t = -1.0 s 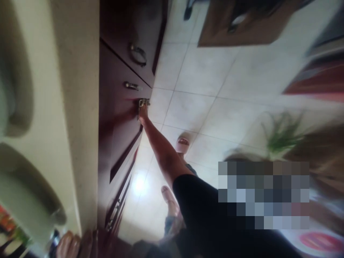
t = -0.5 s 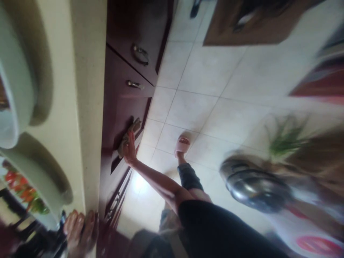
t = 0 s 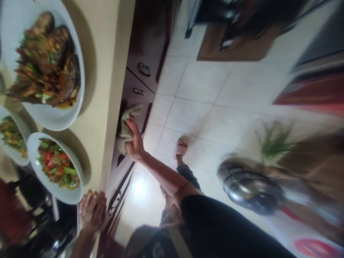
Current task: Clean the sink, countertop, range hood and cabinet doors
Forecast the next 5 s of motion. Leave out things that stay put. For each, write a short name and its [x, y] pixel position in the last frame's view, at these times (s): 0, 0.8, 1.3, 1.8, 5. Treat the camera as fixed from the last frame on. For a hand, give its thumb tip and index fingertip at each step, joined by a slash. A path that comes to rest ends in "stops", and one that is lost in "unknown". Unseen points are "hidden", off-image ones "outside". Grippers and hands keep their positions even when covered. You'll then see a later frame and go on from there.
grey-green cleaning cloth: [126, 128] [137, 92] hidden hidden [156, 17]
left hand: [102, 199]/[104, 195] [103, 195]/[107, 190] [104, 193]/[109, 183] [113, 195]/[119, 188] [117, 146]/[128, 138]
right hand: [123, 139]/[120, 120] [127, 109]/[129, 93] unknown

